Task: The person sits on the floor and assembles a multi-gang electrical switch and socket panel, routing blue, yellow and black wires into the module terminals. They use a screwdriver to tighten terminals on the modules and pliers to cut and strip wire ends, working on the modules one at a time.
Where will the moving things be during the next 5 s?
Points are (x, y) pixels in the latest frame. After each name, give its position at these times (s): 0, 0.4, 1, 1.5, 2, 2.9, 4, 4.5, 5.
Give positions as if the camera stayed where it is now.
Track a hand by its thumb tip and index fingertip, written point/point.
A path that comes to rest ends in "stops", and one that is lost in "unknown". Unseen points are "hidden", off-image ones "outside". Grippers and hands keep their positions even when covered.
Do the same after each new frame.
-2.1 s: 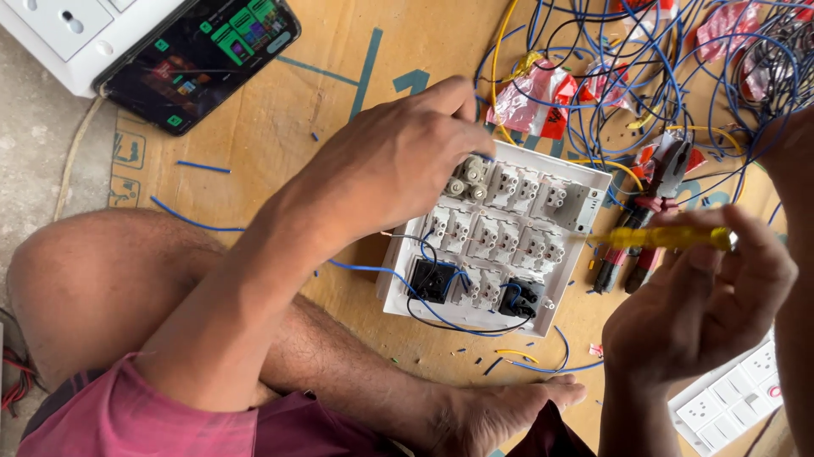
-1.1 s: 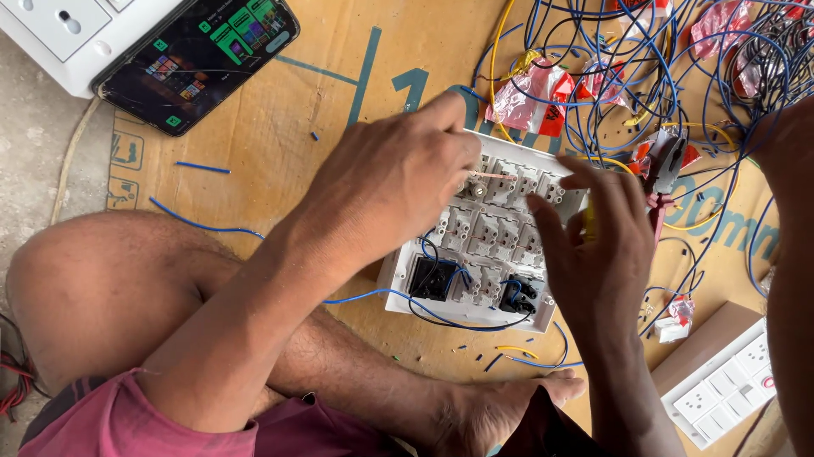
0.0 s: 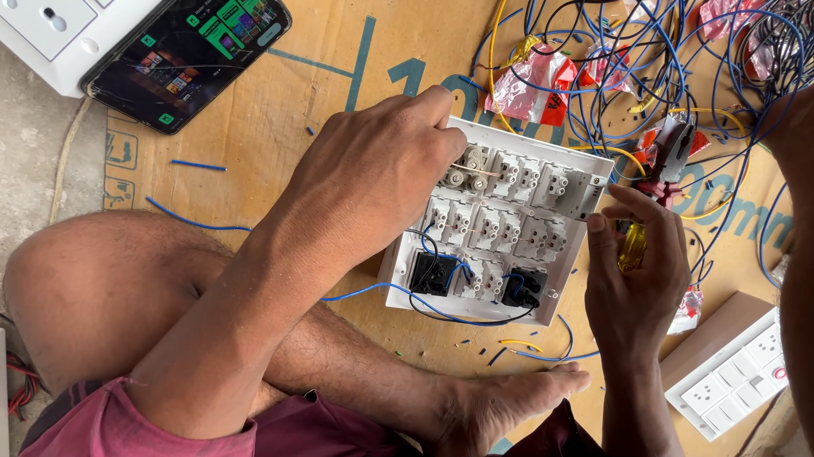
yellow screwdriver: (632, 244) (632, 244) (631, 243) (634, 242) (632, 253) (548, 162) (589, 169) (584, 175) (584, 175)
blue wire with long stripped end: (341, 297) (343, 296) (295, 208) (304, 219) (309, 228) (320, 224) stops
left hand: (424, 154)/(433, 153) (429, 156)/(427, 161) (441, 166)/(434, 166) (453, 179)/(454, 179) (468, 178)/(460, 183) (473, 179)/(466, 179) (468, 178)/(465, 178) (467, 178)/(468, 182) (472, 182)/(472, 183)
right hand: (594, 217)/(612, 201) (597, 218)/(613, 200) (596, 219)/(612, 201) (600, 215)/(614, 198) (598, 214)/(614, 196) (512, 180)/(517, 164) (528, 192)/(538, 179) stops

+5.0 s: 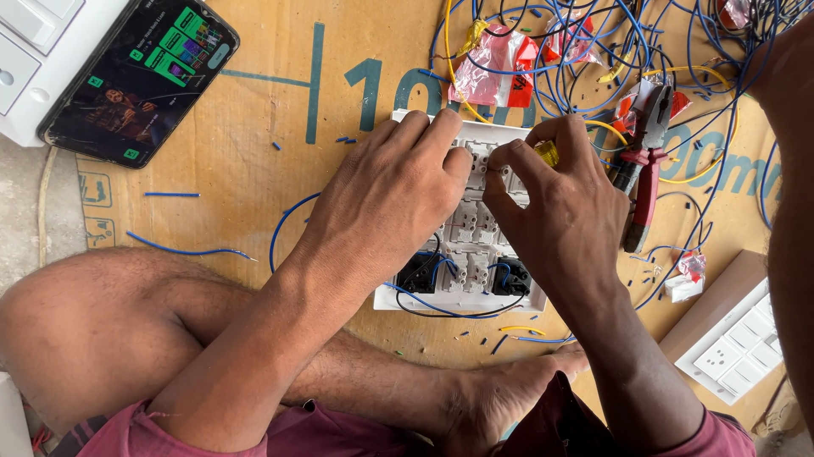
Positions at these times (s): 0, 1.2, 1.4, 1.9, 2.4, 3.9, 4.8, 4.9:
yellow screwdriver: (546, 152) (549, 157) (550, 158) (572, 158) (595, 158) (586, 164) stops
blue wire with long stripped end: (276, 230) (283, 228) (286, 224) (286, 219) (282, 216) (293, 210) stops
left hand: (430, 173)/(430, 175) (439, 174)/(434, 181) (439, 173)/(434, 180) (446, 173)/(447, 176) (449, 170)/(446, 178) (454, 166)/(486, 133) (461, 156)/(477, 147) (460, 156)/(477, 148)
right hand: (495, 177)/(500, 166) (501, 175)/(507, 162) (505, 178)/(509, 166) (566, 181)/(571, 161) (520, 190)/(534, 166) (526, 181)/(537, 170) stops

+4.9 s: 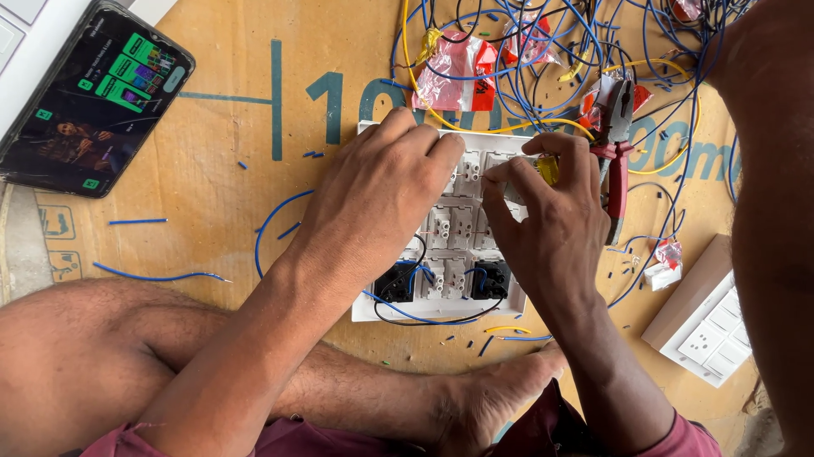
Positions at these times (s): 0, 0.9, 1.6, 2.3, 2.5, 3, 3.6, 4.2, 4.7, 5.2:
yellow screwdriver: (547, 168) (546, 168) (618, 174) (591, 172) (577, 184) (556, 184) (552, 182) (561, 170) (560, 177) (564, 186)
blue wire with long stripped end: (259, 235) (261, 232) (266, 230) (267, 227) (266, 228) (264, 230) (261, 236) (257, 234) (258, 233) (327, 293)
left hand: (421, 170)/(437, 161) (425, 164)/(441, 154) (446, 166)/(447, 155) (444, 164)/(451, 150) (441, 165)/(447, 152) (436, 163)/(443, 151) (431, 162)/(443, 149) (426, 163)/(442, 143) (427, 162)/(442, 144) (421, 146)/(415, 128)
right hand: (490, 189)/(497, 182) (494, 185)/(501, 174) (593, 171)/(630, 117) (572, 169)/(625, 159) (562, 179)/(605, 163) (564, 190)/(566, 162) (536, 175)/(567, 148) (539, 175)/(584, 129) (538, 170)/(596, 99) (536, 175)/(588, 150)

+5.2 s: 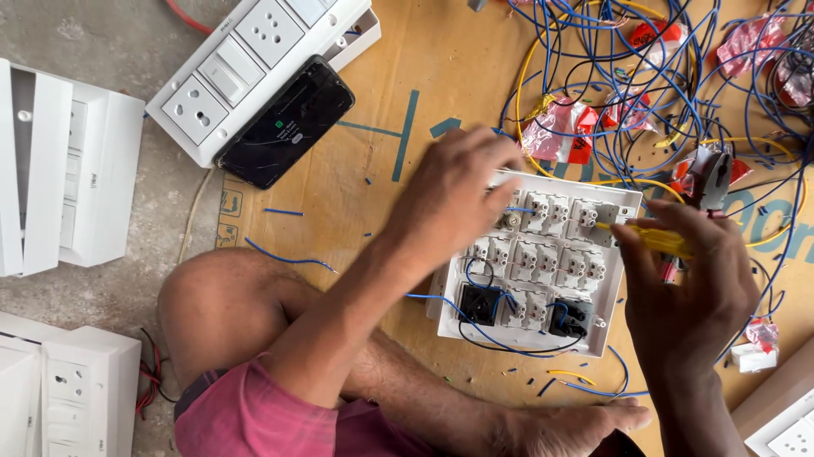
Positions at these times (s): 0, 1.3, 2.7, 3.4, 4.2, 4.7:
yellow screwdriver: (649, 236) (659, 245) (647, 229) (647, 228) (678, 234) (625, 233)
blue wire with long stripped end: (417, 296) (380, 274) (374, 242) stops
left hand: (518, 186)/(514, 171) (488, 146)/(480, 135) (519, 212)/(513, 207) (517, 216)/(508, 212) stops
right hand: (622, 224)/(675, 207) (632, 239)/(688, 214) (608, 229)/(668, 217) (612, 227)/(710, 195) (633, 217)/(751, 209) (595, 230)/(662, 201)

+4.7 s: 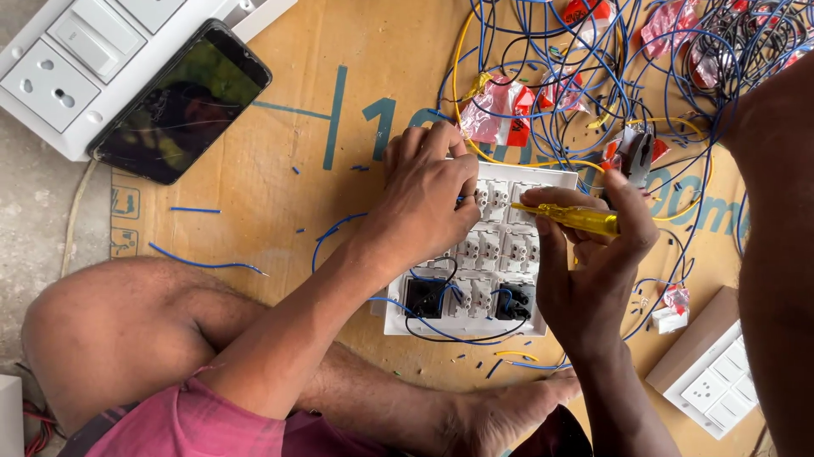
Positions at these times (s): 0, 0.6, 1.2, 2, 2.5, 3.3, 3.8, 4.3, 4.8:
yellow screwdriver: (572, 217) (560, 227) (554, 211) (557, 207) (557, 214) (550, 209) (553, 219) (548, 228) (560, 211)
right hand: (543, 214)/(608, 183) (536, 226)/(580, 206) (535, 210)/(590, 151) (538, 204)/(578, 172) (534, 211)/(578, 185) (522, 215)/(578, 164) (518, 212)/(567, 188) (514, 222)/(574, 183) (515, 204)/(566, 177)

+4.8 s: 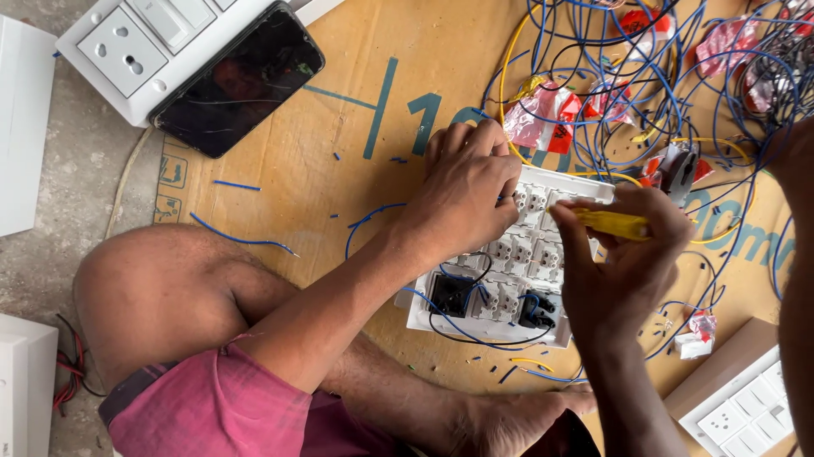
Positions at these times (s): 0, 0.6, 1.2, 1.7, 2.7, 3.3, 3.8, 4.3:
yellow screwdriver: (607, 222) (603, 218) (581, 224) (562, 225) (573, 222) stops
right hand: (558, 212)/(620, 189) (558, 210)/(638, 201) (547, 221)/(611, 212) (552, 226)/(593, 173) (547, 220)/(584, 190) (558, 219)/(594, 184) (556, 219)/(602, 169) (544, 219)/(586, 196)

